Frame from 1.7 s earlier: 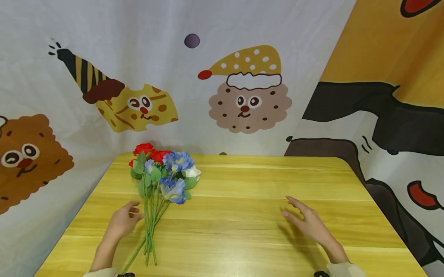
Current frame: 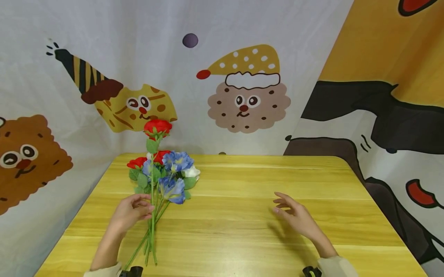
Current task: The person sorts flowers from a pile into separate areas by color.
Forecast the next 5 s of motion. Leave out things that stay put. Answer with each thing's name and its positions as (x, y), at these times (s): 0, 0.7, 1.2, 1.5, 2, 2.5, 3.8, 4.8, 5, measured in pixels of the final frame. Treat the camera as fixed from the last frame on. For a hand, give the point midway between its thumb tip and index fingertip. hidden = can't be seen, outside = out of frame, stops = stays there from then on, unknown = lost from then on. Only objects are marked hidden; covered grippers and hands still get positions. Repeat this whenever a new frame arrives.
red rose: (157, 130) (212, 136) (239, 143) (249, 147) (255, 148) (258, 144) (305, 148) (311, 161) (318, 161)
left hand: (153, 204) (200, 208) (228, 217) (237, 221) (245, 226) (243, 224) (173, 209) (154, 209) (152, 209)
right hand: (276, 202) (256, 204) (251, 208) (244, 211) (243, 212) (248, 212) (319, 207) (340, 215) (344, 214)

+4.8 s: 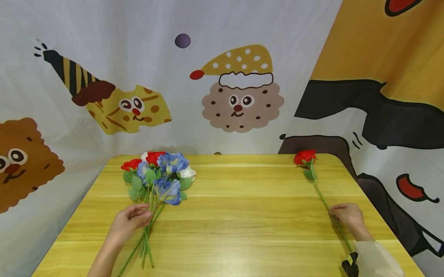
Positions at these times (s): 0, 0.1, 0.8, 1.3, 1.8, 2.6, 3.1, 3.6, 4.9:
red rose: (305, 159) (311, 158) (325, 159) (335, 159) stops
red rose: (131, 165) (131, 165) (131, 165) (131, 165) (131, 165) (131, 165) (131, 166) (125, 160) (194, 144)
left hand: (149, 211) (148, 211) (135, 215) (132, 215) (140, 215) (141, 220) (142, 222) (133, 219) (194, 210)

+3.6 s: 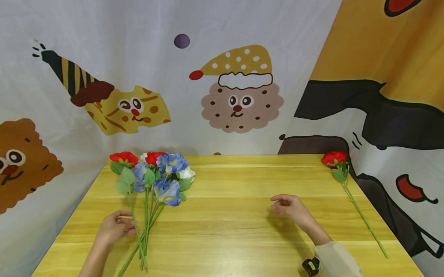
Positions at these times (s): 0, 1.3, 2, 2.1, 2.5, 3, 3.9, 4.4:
red rose: (124, 161) (193, 145) (226, 148) (228, 147) (245, 151) (250, 152) (256, 146) (272, 147)
left hand: (132, 220) (193, 211) (226, 213) (229, 214) (239, 220) (246, 224) (234, 220) (214, 213)
right hand: (273, 204) (264, 203) (247, 209) (245, 211) (244, 208) (246, 207) (258, 204) (278, 199)

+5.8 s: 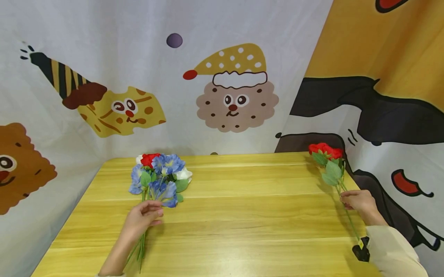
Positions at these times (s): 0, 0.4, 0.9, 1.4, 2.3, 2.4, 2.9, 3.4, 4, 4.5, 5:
red rose: (320, 152) (318, 158) stops
left hand: (161, 209) (152, 208) (144, 207) (141, 211) (145, 212) (145, 213) (143, 215) (148, 208) (151, 209) (154, 209) (157, 200)
right hand: (344, 199) (347, 203) (348, 206) (350, 203) (317, 193) (315, 192) (308, 192) (308, 192) (304, 192) (302, 193) (293, 191)

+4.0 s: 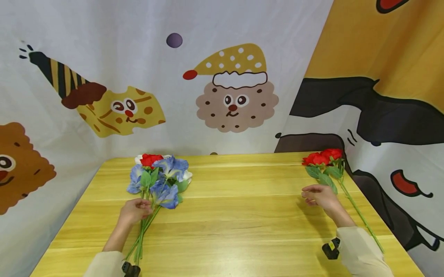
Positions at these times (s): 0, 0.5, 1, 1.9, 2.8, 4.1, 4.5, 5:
blue flower: (172, 167) (173, 167) (167, 156) (203, 157) (221, 157) (230, 155) (254, 154) (280, 156)
left hand: (150, 209) (153, 210) (157, 201) (204, 201) (228, 201) (222, 200) (203, 202) (184, 204)
right hand: (304, 193) (302, 193) (293, 191) (262, 194) (231, 215) (243, 218) (266, 211) (290, 208)

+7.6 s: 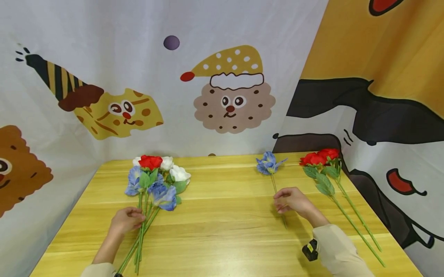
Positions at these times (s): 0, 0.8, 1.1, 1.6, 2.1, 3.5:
red rose: (150, 163) (148, 159) (150, 153) (164, 146) (197, 149) (218, 148)
left hand: (142, 216) (142, 213) (145, 208) (163, 204) (195, 204) (229, 202)
right hand: (275, 200) (269, 200) (269, 200) (266, 198) (256, 201) (232, 221)

